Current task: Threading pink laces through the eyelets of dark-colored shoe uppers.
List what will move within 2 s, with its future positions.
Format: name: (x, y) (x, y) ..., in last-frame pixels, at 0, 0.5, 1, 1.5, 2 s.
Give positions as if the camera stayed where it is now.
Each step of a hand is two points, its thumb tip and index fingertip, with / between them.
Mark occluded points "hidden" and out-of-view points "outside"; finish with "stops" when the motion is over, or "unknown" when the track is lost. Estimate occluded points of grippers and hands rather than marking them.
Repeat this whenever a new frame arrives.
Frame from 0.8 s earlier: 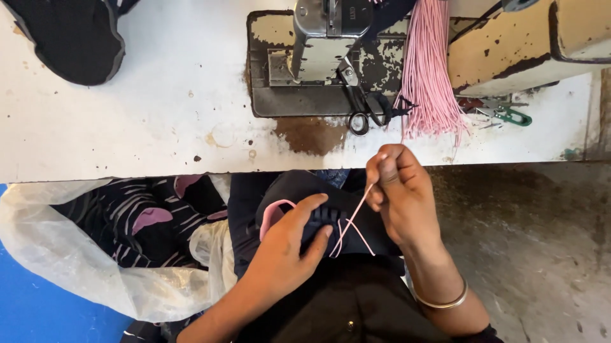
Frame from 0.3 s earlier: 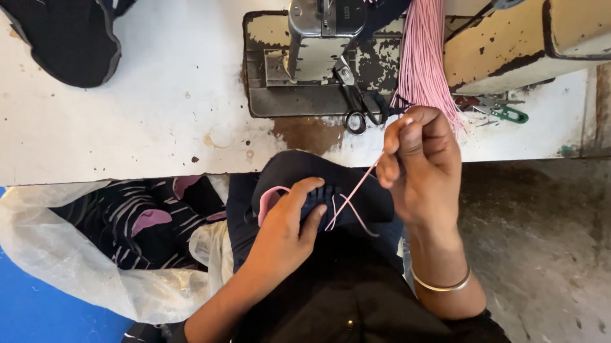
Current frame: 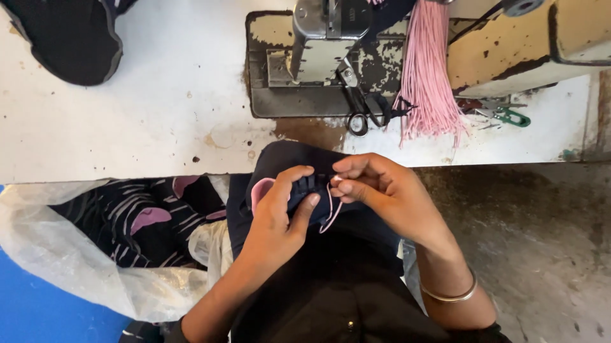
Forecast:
left hand: (317, 199)/(311, 173) (313, 197)/(314, 179) (314, 199)/(314, 180) (310, 213)/(303, 162) (308, 209)/(297, 159)
right hand: (347, 186)/(339, 168) (330, 187)/(331, 176) (326, 185)/(326, 177) (319, 191)/(320, 174) (321, 191)/(319, 177)

